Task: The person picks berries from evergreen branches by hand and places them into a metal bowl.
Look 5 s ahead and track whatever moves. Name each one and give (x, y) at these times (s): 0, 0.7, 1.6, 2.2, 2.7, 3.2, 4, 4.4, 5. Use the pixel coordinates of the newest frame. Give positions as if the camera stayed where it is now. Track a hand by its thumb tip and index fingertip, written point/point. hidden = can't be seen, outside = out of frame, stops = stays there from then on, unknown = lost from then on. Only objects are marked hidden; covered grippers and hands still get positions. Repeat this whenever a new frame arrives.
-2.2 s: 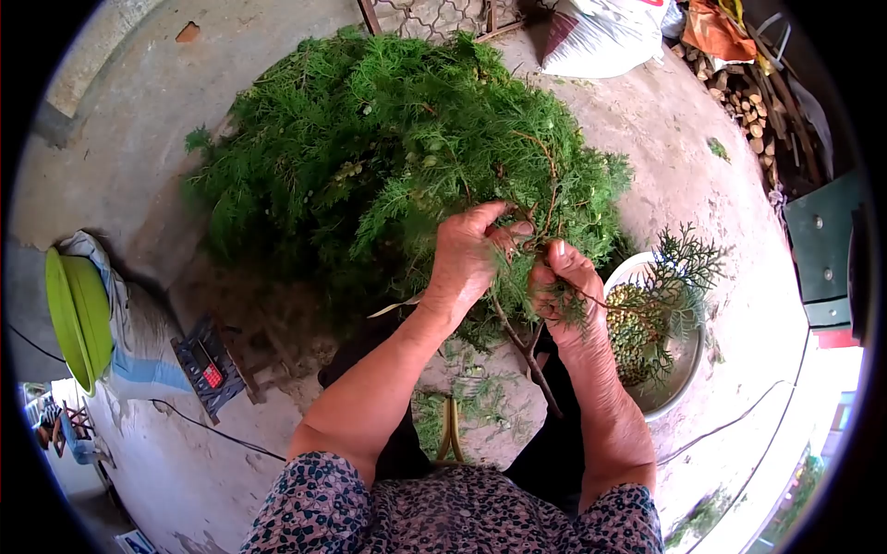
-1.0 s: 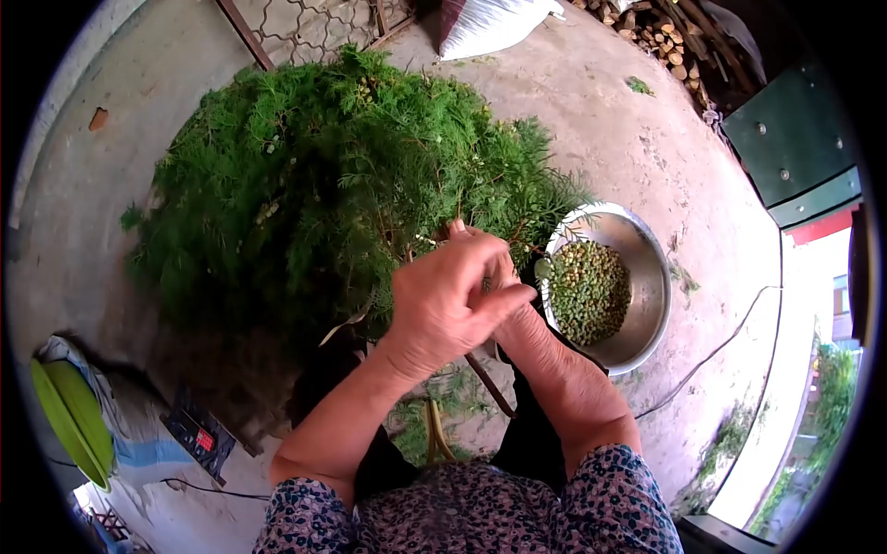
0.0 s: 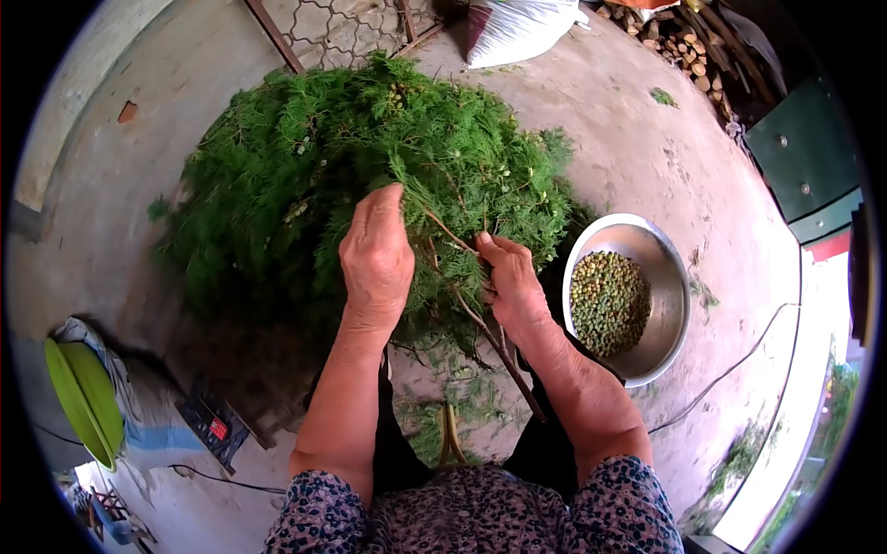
forked evergreen branch: (450, 229) (477, 251) (423, 233) (431, 233) (423, 233) (434, 234) (441, 235) (443, 238) (449, 236)
left hand: (387, 202)/(388, 184) (627, 267)/(608, 218) (408, 209)/(406, 197) (445, 233)/(449, 226) (451, 236)/(442, 244) (455, 243)/(448, 248) (435, 219)/(434, 219) (489, 248)/(482, 237) (407, 219)/(412, 211)
right hand: (485, 235)/(480, 242) (498, 263)/(485, 254) (442, 269)/(436, 269) (455, 223)/(460, 220) (500, 207)/(491, 205) (459, 240)/(463, 226) (593, 226)/(583, 219) (450, 274)/(456, 242) (529, 207)/(517, 225)

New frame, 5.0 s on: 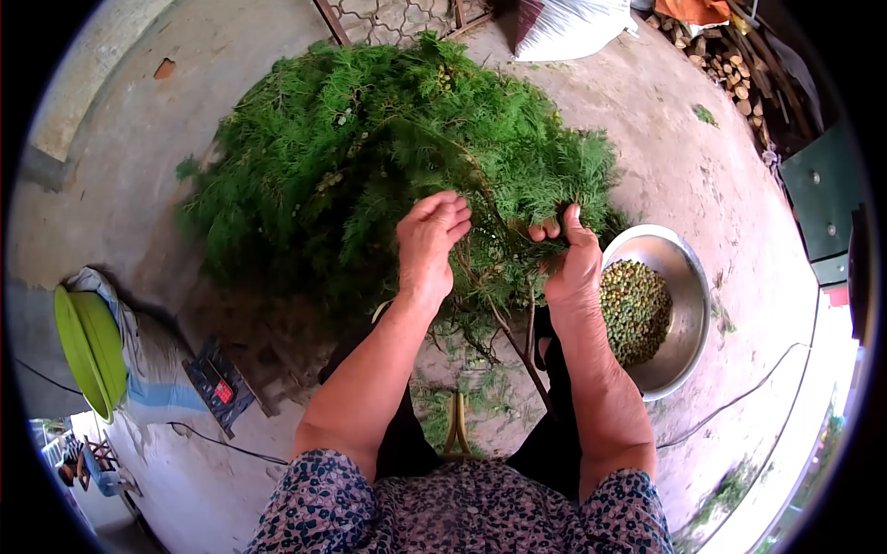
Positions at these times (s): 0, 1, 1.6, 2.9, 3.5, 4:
forked evergreen branch: (492, 222) (488, 204) (445, 206) (471, 233) (475, 242) (478, 244)
left hand: (451, 199)/(456, 192) (466, 201)/(452, 180) (447, 183)/(447, 182) (465, 235)/(461, 212) (470, 236)/(474, 217) (464, 233)/(473, 219)
right hand: (575, 203)/(562, 219) (538, 217)/(534, 212) (460, 332)/(419, 290) (516, 256)/(507, 213) (534, 228)/(526, 208) (512, 229)/(515, 210)

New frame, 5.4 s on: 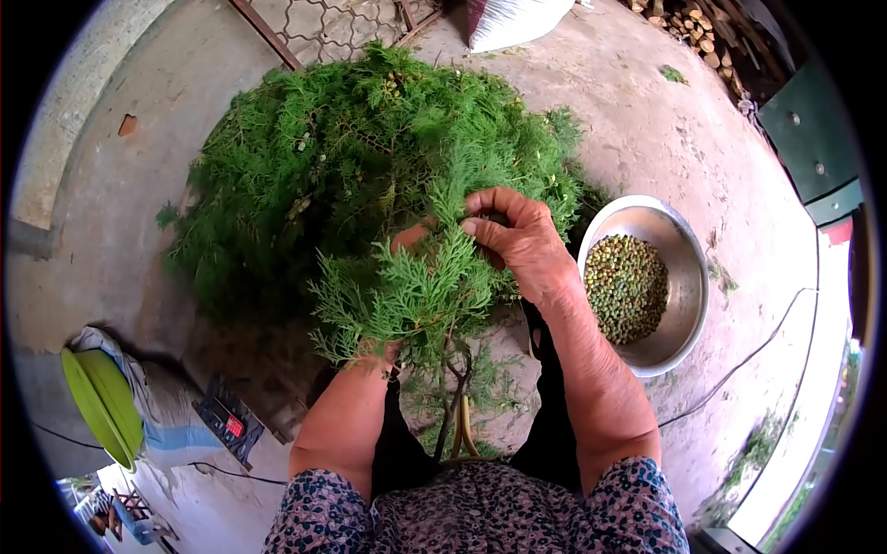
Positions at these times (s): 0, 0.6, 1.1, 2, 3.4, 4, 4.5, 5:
forked evergreen branch: (441, 256) (444, 254) (446, 259) (447, 261) (408, 277) (499, 237) (499, 204) (488, 208)
left hand: (436, 234)/(444, 217) (428, 236)/(442, 219) (436, 236)/(450, 228) (426, 235)/(445, 214) (399, 236)/(396, 198) (395, 205)/(385, 187) (480, 265)/(466, 227) (461, 259)/(439, 223)
right hand: (463, 223)/(466, 209) (475, 212)/(467, 208) (470, 219)/(463, 220) (512, 207)/(499, 208) (423, 342)/(431, 282) (536, 228)/(538, 249) (555, 203)/(542, 226) (538, 207)/(519, 203)

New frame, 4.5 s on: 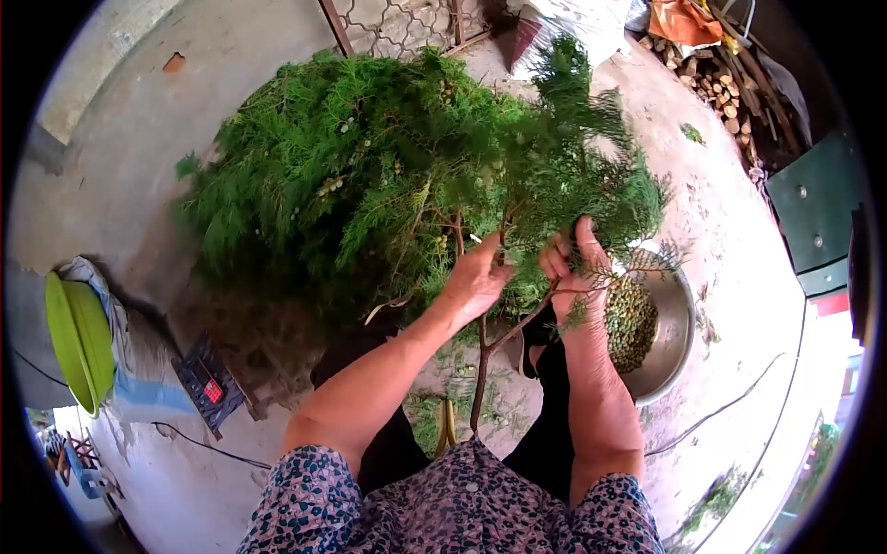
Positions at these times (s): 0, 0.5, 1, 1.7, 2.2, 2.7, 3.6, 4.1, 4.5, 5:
forked evergreen branch: (541, 215) (526, 218) (522, 228) (509, 229) (503, 230) (495, 230) (515, 212) (505, 202) (495, 204) (461, 211)
left hand: (510, 267)/(503, 231) (491, 259)/(480, 222) (478, 220)/(486, 214) (494, 237)/(490, 230) (440, 199)/(449, 198) (490, 241)/(483, 220) (440, 196)/(450, 206) (471, 209)/(467, 222) (406, 166)/(408, 159) (431, 182)/(425, 172)
right hand: (592, 221)/(577, 238) (570, 224)/(555, 219) (547, 230)/(538, 227) (523, 227)/(523, 221) (517, 222)/(520, 222) (506, 227)/(514, 223) (555, 203)/(525, 201) (549, 217)/(518, 226) (536, 231)/(500, 246) (508, 245)/(477, 273)

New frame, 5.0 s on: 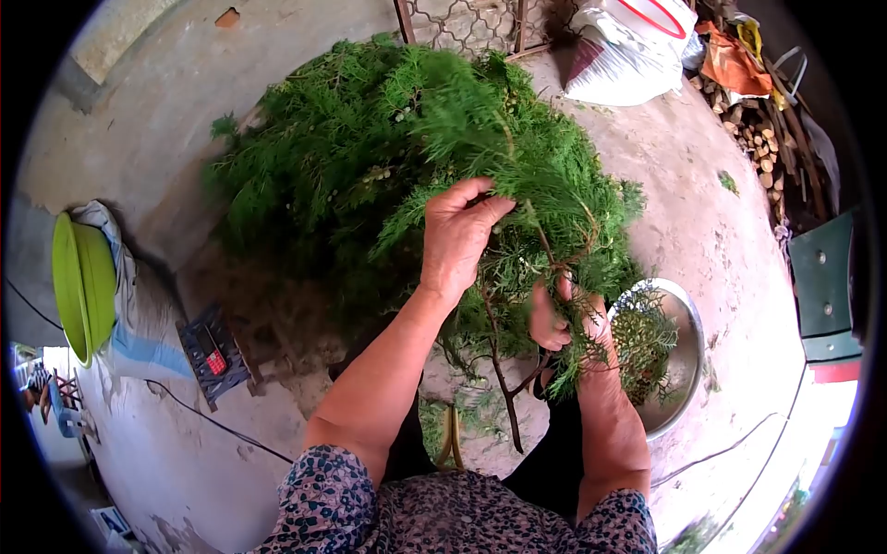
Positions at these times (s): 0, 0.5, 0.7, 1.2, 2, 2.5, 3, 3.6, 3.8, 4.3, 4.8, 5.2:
forked evergreen branch: (534, 235) (556, 238) (553, 243) (550, 243) (516, 243) (511, 237) (513, 238) (503, 243) (504, 241) (511, 239) (499, 242) (493, 242)
left hand: (510, 199)/(505, 188) (444, 158)/(455, 162) (475, 159)/(484, 156) (543, 207)/(539, 187) (438, 176)/(437, 176) (437, 182)/(442, 178) (452, 177)/(444, 183) (406, 165)/(419, 173) (409, 167)/(422, 173) (389, 166)/(431, 170) (420, 195)/(435, 178) (430, 195)/(438, 178)
right hand: (572, 278)/(535, 299) (598, 280)/(567, 296) (597, 282)/(565, 298) (596, 283)/(570, 306) (537, 292)/(525, 301) (524, 294)/(527, 273) (518, 303)/(523, 282) (510, 316)/(512, 295) (523, 301)/(527, 295) (526, 311)/(531, 290) (522, 319)/(524, 301) (521, 327)/(519, 304)

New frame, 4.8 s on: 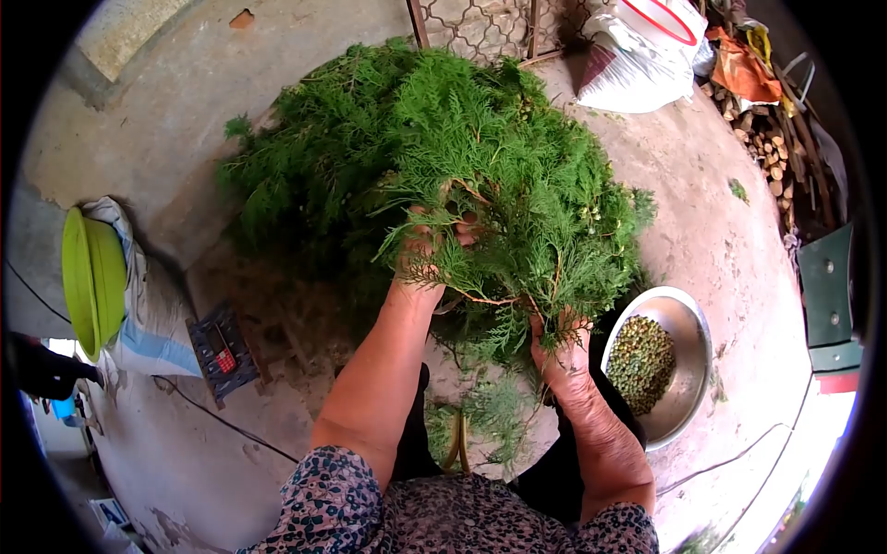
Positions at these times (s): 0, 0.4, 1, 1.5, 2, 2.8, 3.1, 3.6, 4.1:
forked evergreen branch: (513, 249) (508, 249) (510, 247) (550, 243) (555, 256) (531, 220) (545, 231) (576, 235) (578, 241)
left hand: (436, 201)/(451, 185) (446, 201)/(454, 185) (450, 182)/(455, 176) (426, 171)/(430, 171) (536, 220)/(534, 213) (558, 238)/(558, 232) (564, 238)/(565, 224) (515, 230)/(515, 233) (514, 198)/(513, 192)
right hand: (534, 326)/(536, 308) (533, 334)/(531, 311) (530, 338)/(528, 311) (581, 288)/(562, 290) (585, 288)/(557, 313) (548, 278)/(592, 236) (563, 269)/(571, 256) (599, 261)/(606, 264) (604, 265)/(612, 265)

